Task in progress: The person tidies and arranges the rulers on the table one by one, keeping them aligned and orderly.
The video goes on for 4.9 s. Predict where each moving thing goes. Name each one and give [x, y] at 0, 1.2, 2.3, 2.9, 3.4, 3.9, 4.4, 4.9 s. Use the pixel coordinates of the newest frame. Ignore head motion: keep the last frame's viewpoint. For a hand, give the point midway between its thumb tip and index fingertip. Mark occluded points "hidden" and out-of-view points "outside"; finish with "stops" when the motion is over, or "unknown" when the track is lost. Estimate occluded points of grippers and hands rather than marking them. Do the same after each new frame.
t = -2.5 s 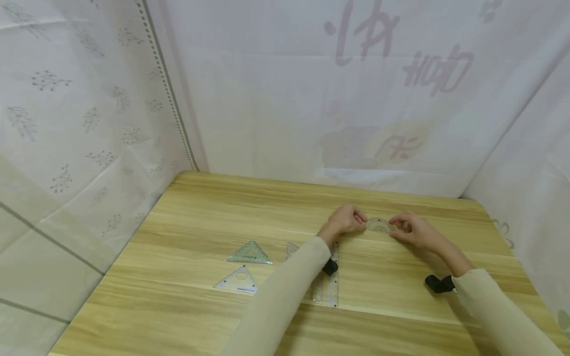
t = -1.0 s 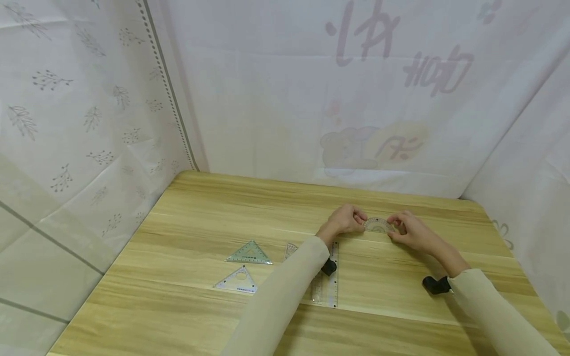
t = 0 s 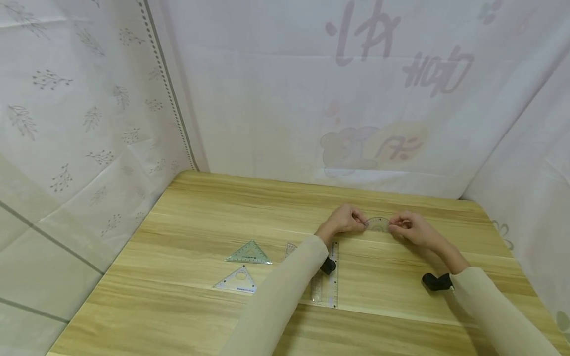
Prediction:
clear semicircular protractor: [378, 224] [371, 214] [333, 222] [319, 227] [315, 227] [306, 231] [299, 233] [293, 235]
left hand: [361, 229] [352, 217] [314, 227] [299, 233] [294, 232] [285, 234] [280, 230] [279, 226]
right hand: [384, 228] [378, 221] [341, 229] [327, 231] [324, 234] [314, 240] [306, 246] [299, 252]

